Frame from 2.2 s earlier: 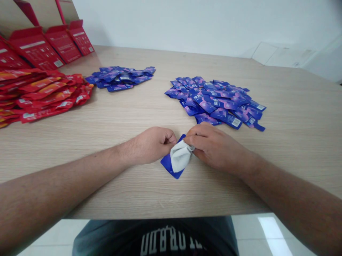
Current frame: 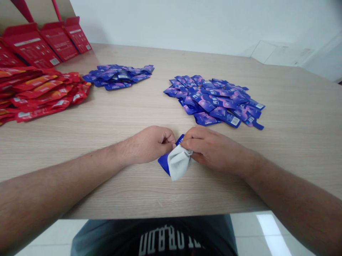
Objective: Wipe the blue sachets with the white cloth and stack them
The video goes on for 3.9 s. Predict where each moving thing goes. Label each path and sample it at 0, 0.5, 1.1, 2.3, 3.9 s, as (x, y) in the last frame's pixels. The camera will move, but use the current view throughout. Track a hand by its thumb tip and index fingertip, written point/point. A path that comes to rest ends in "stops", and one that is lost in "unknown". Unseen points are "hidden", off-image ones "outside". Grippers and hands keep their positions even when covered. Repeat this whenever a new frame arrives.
white cloth: (178, 162) (178, 159) (170, 173) (185, 138) (183, 147)
blue sachet: (170, 157) (171, 155) (168, 155) (122, 69) (143, 86)
left hand: (171, 147)/(173, 150) (172, 146)/(173, 150) (172, 147)/(172, 151) (116, 73)/(114, 74) (158, 104)/(153, 106)
right hand: (192, 148)/(184, 148) (187, 154)/(179, 153) (183, 157)/(175, 157) (197, 136)/(190, 136) (195, 141)/(186, 141)

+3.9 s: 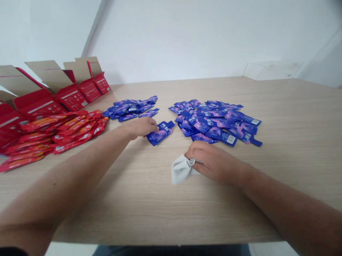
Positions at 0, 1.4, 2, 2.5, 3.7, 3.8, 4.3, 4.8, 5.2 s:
white cloth: (182, 169) (179, 173) (170, 180) (160, 191) (167, 182) (168, 185) (175, 172) (170, 184) (173, 178)
blue sachet: (160, 133) (170, 173) (166, 172) (164, 171) (164, 172) (166, 172) (170, 175) stops
left hand: (160, 130)/(156, 132) (171, 164)/(171, 169) (170, 164)/(171, 168) stops
right hand: (193, 162)/(184, 163) (189, 160)/(180, 161) (177, 167)/(171, 167) (173, 174)/(165, 173) (175, 172)/(170, 173) (175, 174)/(170, 176) (178, 164)/(173, 166) (178, 171)/(172, 174) (178, 169)/(173, 171)

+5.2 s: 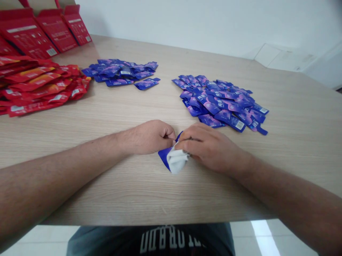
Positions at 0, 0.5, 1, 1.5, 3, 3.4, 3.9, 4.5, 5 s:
white cloth: (177, 159) (178, 157) (174, 169) (181, 152) (174, 164) (174, 167) (182, 151) (193, 127) (201, 119)
blue sachet: (169, 153) (169, 153) (168, 151) (171, 154) (167, 152) (168, 151) (171, 154) (169, 133) (179, 144)
left hand: (170, 145)/(171, 149) (170, 144)/(170, 149) (169, 145)/(170, 149) (168, 145)/(170, 149) (170, 145)/(170, 150) (170, 145)/(171, 150) (170, 144)/(171, 149) (165, 127)/(162, 131) (174, 153)/(170, 151)
right hand: (184, 150)/(177, 151) (185, 149)/(178, 149) (184, 156)/(175, 157) (186, 145)/(179, 146) (186, 149)/(177, 152) (186, 151)/(176, 154) (190, 144)/(181, 145) (201, 126)/(197, 123) (208, 121)/(204, 116)

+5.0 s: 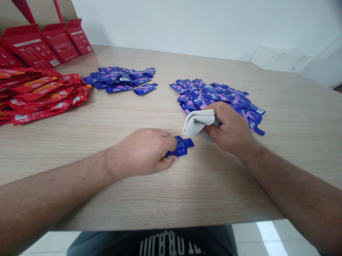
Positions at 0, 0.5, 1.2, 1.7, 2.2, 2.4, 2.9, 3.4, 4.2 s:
white cloth: (198, 122) (191, 133) (185, 147) (184, 150) (176, 156) (170, 175) (178, 154) (168, 174) (170, 172)
blue sachet: (177, 147) (170, 146) (166, 153) (170, 158) (171, 159) (166, 157) (172, 159) (164, 158) (164, 158)
left hand: (172, 155)/(168, 154) (169, 156)/(166, 138) (167, 142)/(162, 147) (166, 147)/(168, 153) stops
right hand: (204, 123)/(200, 118) (197, 133)/(193, 129) (196, 140)/(185, 140) (195, 142)/(183, 143) (184, 146)/(176, 148) (179, 161)/(170, 162) (183, 149)/(177, 149) (180, 157)/(171, 158) (181, 156)/(173, 157)

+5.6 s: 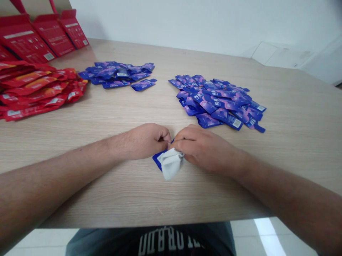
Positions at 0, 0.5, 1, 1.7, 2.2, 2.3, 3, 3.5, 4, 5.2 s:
white cloth: (172, 163) (176, 160) (179, 147) (181, 145) (173, 163) (177, 155) (175, 160) (179, 147) (172, 160) (168, 172)
blue sachet: (164, 156) (167, 156) (171, 157) (172, 158) (164, 157) (168, 158) (166, 157) (171, 158) (163, 157) (165, 155)
right hand: (185, 148)/(176, 149) (186, 149)/(177, 149) (189, 142)/(181, 143) (190, 141)/(183, 142) (187, 147)/(177, 148) (188, 146)/(179, 146) (187, 149)/(178, 149) (187, 144)/(181, 144) (185, 148)/(177, 149) (182, 155)/(174, 157)

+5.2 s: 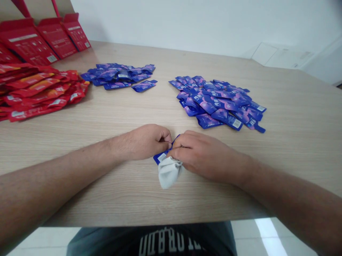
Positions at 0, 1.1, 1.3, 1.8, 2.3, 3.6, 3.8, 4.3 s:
white cloth: (169, 172) (171, 171) (177, 148) (184, 140) (183, 141) (178, 142) (179, 143) (184, 169)
blue sachet: (165, 155) (165, 154) (171, 158) (158, 122) (124, 89) stops
blue sachet: hidden hidden hidden hidden hidden (189, 105) (178, 106) (168, 146)
left hand: (167, 147)/(168, 151) (166, 146)/(169, 151) (167, 146)/(167, 150) (153, 117)/(150, 122) (124, 91)/(120, 85) (191, 102)/(184, 100) (179, 103)/(173, 103) (167, 140)/(164, 143)
right hand: (182, 155)/(175, 157) (182, 154)/(175, 156) (186, 143)/(181, 144) (195, 137)/(191, 138) (193, 138)/(189, 139) (189, 139)/(183, 137) (190, 139)/(184, 139) (195, 158)/(192, 163)

